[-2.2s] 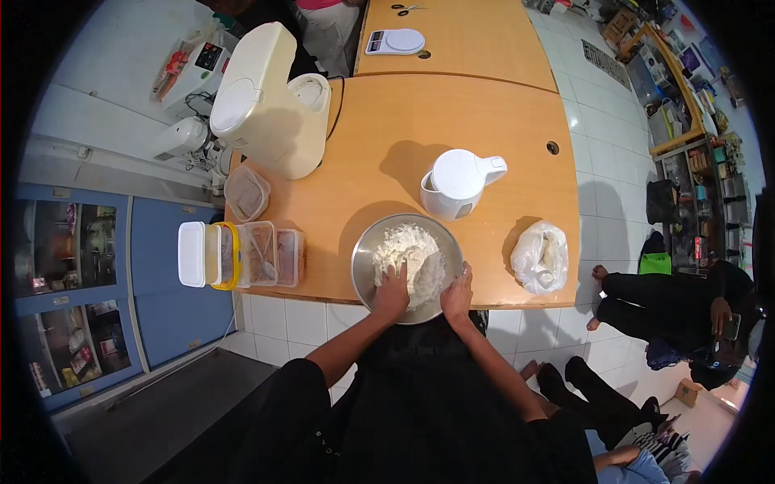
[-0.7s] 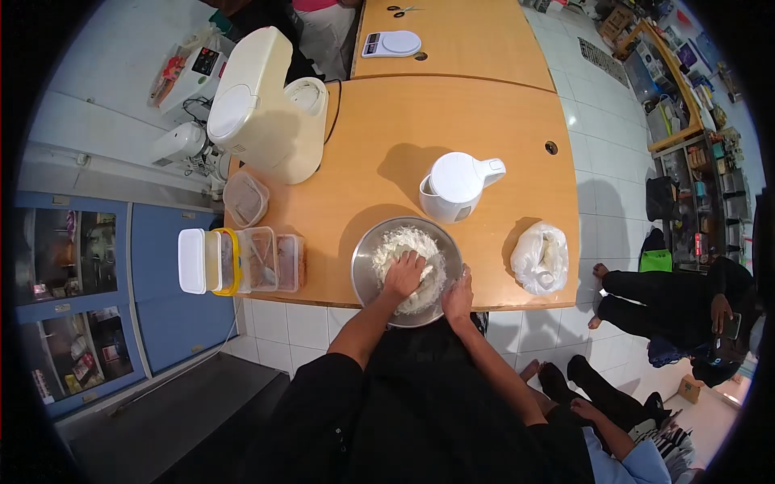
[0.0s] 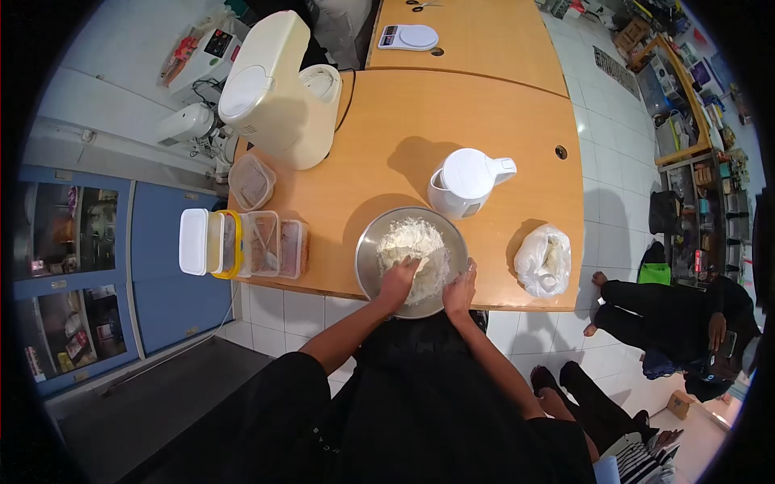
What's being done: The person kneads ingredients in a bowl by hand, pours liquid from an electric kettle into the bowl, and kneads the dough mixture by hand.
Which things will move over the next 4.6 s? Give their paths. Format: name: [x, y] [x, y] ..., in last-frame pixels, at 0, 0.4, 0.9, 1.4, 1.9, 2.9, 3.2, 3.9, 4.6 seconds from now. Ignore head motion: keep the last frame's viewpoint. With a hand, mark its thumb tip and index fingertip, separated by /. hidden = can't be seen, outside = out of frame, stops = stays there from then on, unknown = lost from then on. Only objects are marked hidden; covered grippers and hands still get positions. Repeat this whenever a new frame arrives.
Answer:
shaggy white dough: [407, 254] [410, 252] [413, 261] [414, 273] [411, 256] [406, 265] [414, 274] [411, 258] [418, 243]
left hand: [410, 276]/[418, 258] [407, 278]/[415, 255] [413, 282]/[420, 260] [416, 296]/[428, 275] [428, 268]/[428, 253] [411, 295]/[414, 267] [416, 289]/[425, 268] [421, 286]/[424, 256] [425, 244]/[417, 220]

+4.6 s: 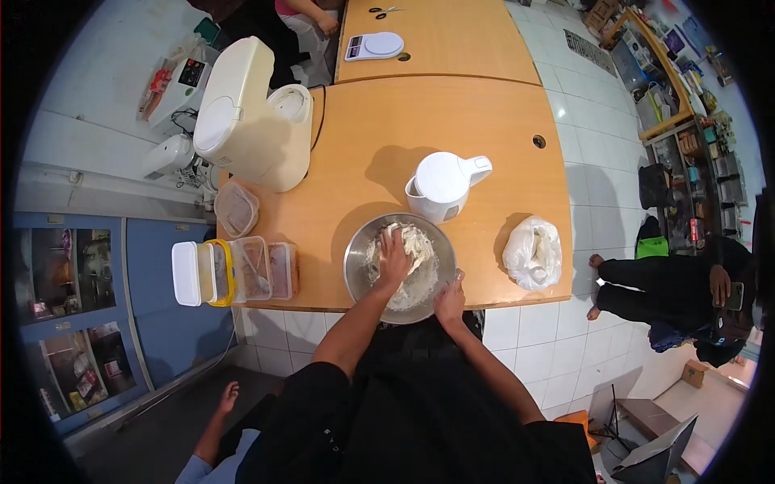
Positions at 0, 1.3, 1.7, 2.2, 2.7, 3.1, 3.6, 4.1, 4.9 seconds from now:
shaggy white dough: [403, 252] [402, 261] [410, 284] [406, 275] [407, 258] [403, 270] [404, 277] [406, 284] [410, 257]
left hand: [410, 252]/[400, 229] [404, 278]/[407, 249] [409, 301]/[419, 279] [421, 291]/[417, 273] [413, 257]/[410, 240] [417, 301]/[417, 269] [412, 296]/[412, 272] [417, 308]/[417, 282] [413, 255]/[408, 239]
right hand: [444, 288]/[456, 269] [433, 298]/[448, 287] [445, 287]/[455, 268] [444, 292]/[456, 274] stops

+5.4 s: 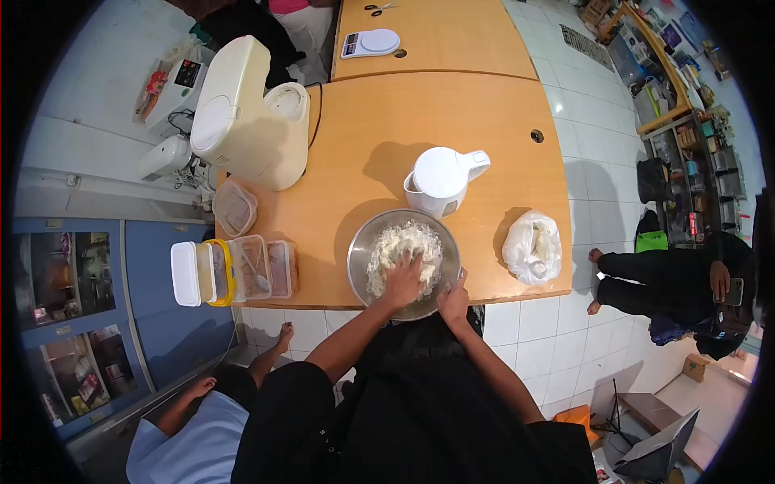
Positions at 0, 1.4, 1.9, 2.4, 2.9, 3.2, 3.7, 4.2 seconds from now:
shaggy white dough: [406, 259] [414, 274] [408, 268] [407, 270] [408, 276] [408, 262] [411, 256] [409, 255]
left hand: [421, 283]/[418, 253] [413, 290]/[418, 266] [407, 291]/[405, 261] [420, 290]/[412, 265] [421, 294]/[417, 274] [419, 274]/[413, 257] [418, 255]/[414, 236] [416, 260]/[410, 240]

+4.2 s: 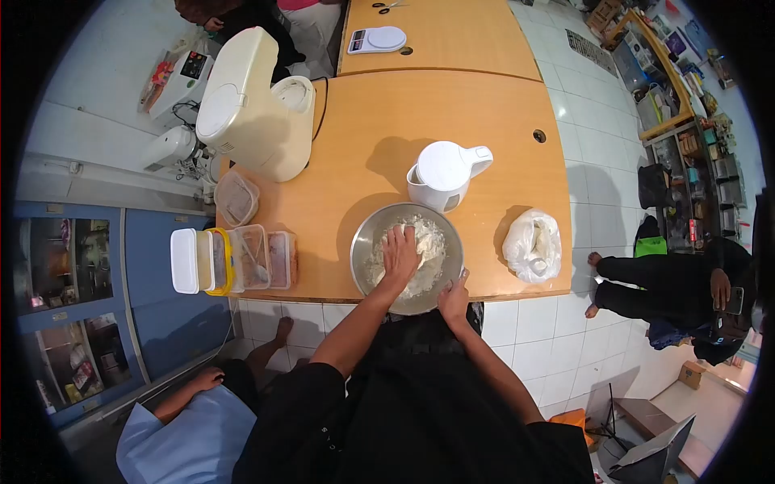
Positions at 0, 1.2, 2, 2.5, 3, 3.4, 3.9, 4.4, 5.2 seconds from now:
shaggy white dough: [409, 248] [410, 266] [407, 247] [402, 262] [403, 259] [397, 276] [402, 268] [400, 268] [401, 258]
left hand: [417, 253]/[412, 233] [416, 287]/[416, 256] [403, 255]/[396, 232] [411, 280]/[413, 257] [409, 265]/[406, 252] [388, 258]/[406, 256] [405, 277]/[396, 256] [409, 290]/[412, 265] [413, 280]/[411, 249]
right hand: [448, 284]/[462, 267] [447, 283]/[459, 267] [445, 284]/[460, 268] [445, 284]/[457, 268] [433, 281]/[440, 251] [404, 301]/[399, 266] [415, 289]/[410, 278] [439, 286]/[438, 274] [436, 287]/[431, 272]

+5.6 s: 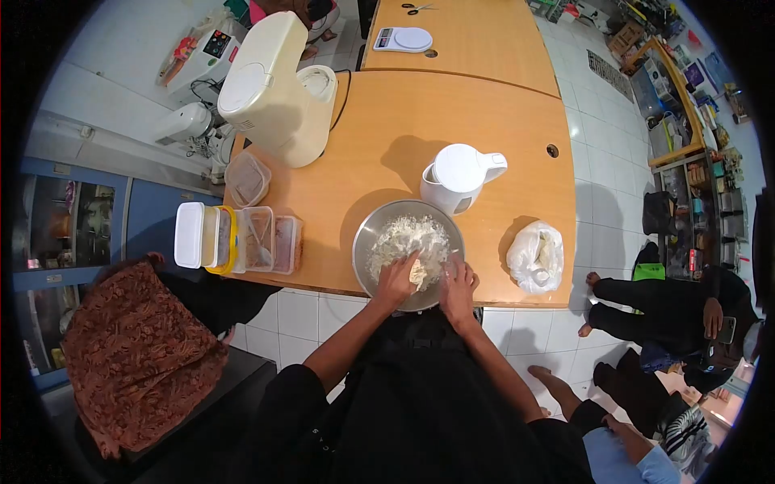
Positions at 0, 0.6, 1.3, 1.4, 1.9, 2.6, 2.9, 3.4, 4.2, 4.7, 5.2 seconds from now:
shaggy white dough: [412, 270] [407, 249] [416, 272] [419, 273] [401, 265] [406, 258] [408, 271] [406, 254] [407, 280] [400, 260] [404, 281]
left hand: [414, 283]/[416, 256] [413, 261]/[414, 233] [424, 287]/[420, 260] [425, 286]/[421, 258] [405, 280]/[408, 262] [415, 273]/[412, 252] [417, 298]/[417, 262] [409, 257]/[412, 234] [408, 286]/[412, 275] [415, 270]/[407, 252] [409, 293]/[410, 272]
right hand: [449, 283]/[447, 261] [433, 288]/[433, 274] [435, 313]/[430, 304] [436, 313]/[430, 303] [441, 302]/[436, 294] [437, 304]/[431, 302] [436, 305]/[429, 304] [437, 307]/[429, 305] [431, 304]/[425, 304] stops

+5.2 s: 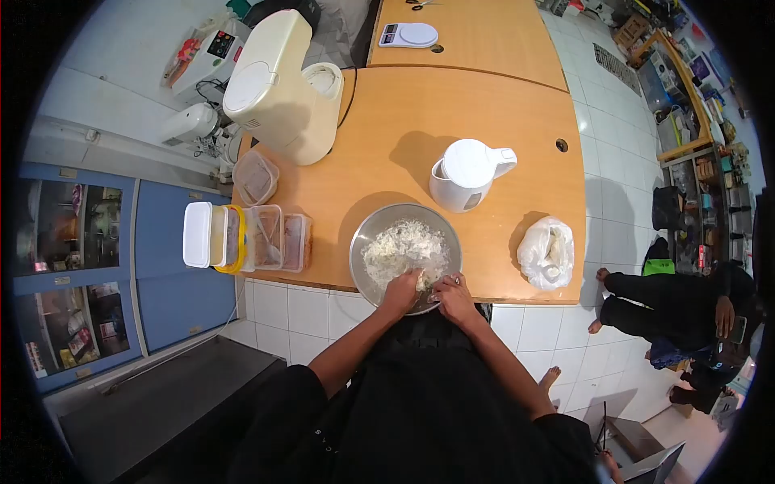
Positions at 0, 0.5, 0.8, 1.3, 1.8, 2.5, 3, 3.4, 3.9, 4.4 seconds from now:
shaggy white dough: [413, 278] [411, 252] [407, 249] [418, 276] [409, 268] [415, 273] [403, 251] [414, 267] [411, 261] [411, 256]
left hand: [418, 290]/[420, 269] [419, 267]/[416, 239] [412, 261]/[408, 237] [420, 285]/[416, 265] [401, 250]/[420, 252] [411, 261]/[420, 264] [407, 255]/[390, 244] [416, 278]/[416, 254] [420, 279]/[410, 245] [408, 270]/[407, 245]
right hand: [441, 303]/[432, 301] [439, 305]/[431, 306] [440, 307]/[434, 308] [441, 304]/[434, 306] [421, 295]/[427, 263] [425, 280]/[420, 268] [422, 283]/[421, 268] [433, 279]/[432, 272] stops

